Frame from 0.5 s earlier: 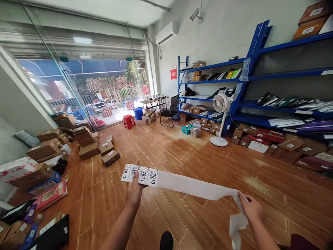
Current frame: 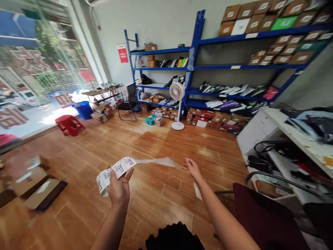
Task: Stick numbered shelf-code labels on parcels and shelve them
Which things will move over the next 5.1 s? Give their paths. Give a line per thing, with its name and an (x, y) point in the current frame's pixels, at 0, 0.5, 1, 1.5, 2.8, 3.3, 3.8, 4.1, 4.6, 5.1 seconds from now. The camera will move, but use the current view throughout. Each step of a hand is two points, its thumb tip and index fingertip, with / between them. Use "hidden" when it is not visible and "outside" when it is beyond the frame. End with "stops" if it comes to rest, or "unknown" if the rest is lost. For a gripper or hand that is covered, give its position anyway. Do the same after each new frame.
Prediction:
strip of numbered labels: (125, 167) (176, 140) (173, 114) (162, 103) (152, 101) (155, 112) (158, 118) (157, 119) (156, 120) (154, 124)
7010 number sticker: (129, 162) (186, 136) (178, 113) (163, 104) (153, 100) (156, 111) (158, 117) (158, 118) (157, 120) (164, 121)
left hand: (114, 168)/(109, 162) (176, 138)/(172, 136) unknown
right hand: (185, 156)/(183, 159) (190, 134)/(187, 135) (181, 114)/(180, 114) (164, 102)/(164, 103) (154, 99)/(154, 102) (156, 110)/(157, 112) (159, 116)/(159, 117) (158, 117)/(159, 118) (157, 119)/(157, 120) (164, 121)/(165, 121)

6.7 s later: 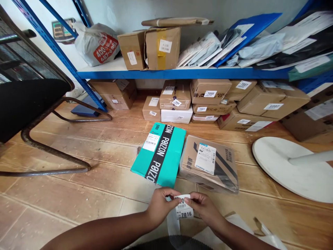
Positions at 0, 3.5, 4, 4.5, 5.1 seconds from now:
strip of numbered labels: (184, 208) hidden (152, 165) stops
teal POIZON box: (160, 153) (147, 159) (131, 145) (120, 125) (115, 121)
left hand: (182, 199)/(181, 196) (141, 182)/(136, 176) (121, 156)/(121, 168) (130, 115)/(126, 110) (150, 110)/(151, 110)
right hand: (184, 199)/(186, 204) (169, 185)/(168, 171) unknown

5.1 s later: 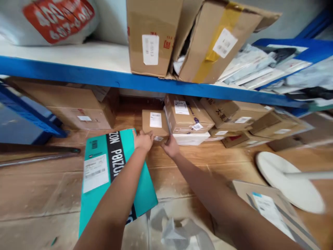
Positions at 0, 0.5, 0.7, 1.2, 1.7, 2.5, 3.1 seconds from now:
teal POIZON box: (114, 181) (114, 181) (114, 181) (114, 181) (114, 181) (114, 181) (120, 168)
small plain cardboard box with white label: (156, 124) (156, 145) (160, 160) (180, 182) (210, 130) (194, 187) (187, 181)
left hand: (152, 134)/(150, 132) (152, 156)/(144, 147) (153, 163)/(141, 153) (163, 154)/(153, 151) (197, 109)/(188, 98) (189, 214)/(184, 183) (97, 219)/(102, 176)
right hand: (158, 143)/(163, 134) (171, 157)/(173, 157) (183, 168)/(181, 167) (204, 186)/(191, 175) (237, 146)/(228, 142) (201, 196)/(202, 190) (187, 185)/(195, 175)

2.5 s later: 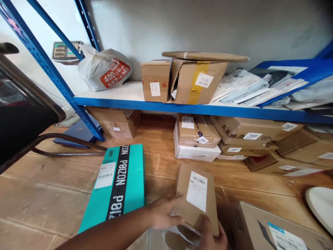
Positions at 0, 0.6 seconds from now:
teal POIZON box: (117, 187) (137, 167)
small plain cardboard box with white label: (197, 197) (192, 191)
left hand: (184, 215)/(186, 190) (115, 201)/(123, 169)
right hand: (207, 212)/(213, 210) (191, 195)/(204, 190)

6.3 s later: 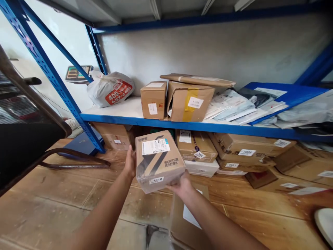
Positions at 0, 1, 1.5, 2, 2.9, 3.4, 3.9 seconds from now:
teal POIZON box: (156, 131) (156, 131) (160, 161) stops
cardboard box with black diagonal stripes: (159, 160) (161, 142) stops
small plain cardboard box with white label: (188, 215) (188, 215) (189, 214) (167, 207) (128, 168) (137, 151) (137, 149)
7010 number sticker: (157, 180) (156, 144) stops
left hand: (134, 143)/(148, 144) (151, 148)/(146, 140) (157, 161)/(142, 155) (151, 214)/(152, 213) (120, 173)/(121, 172) (129, 154)/(129, 152) (136, 189)/(133, 194)
right hand: (181, 168)/(173, 166) (177, 149)/(172, 150) (200, 207)/(204, 201) unknown

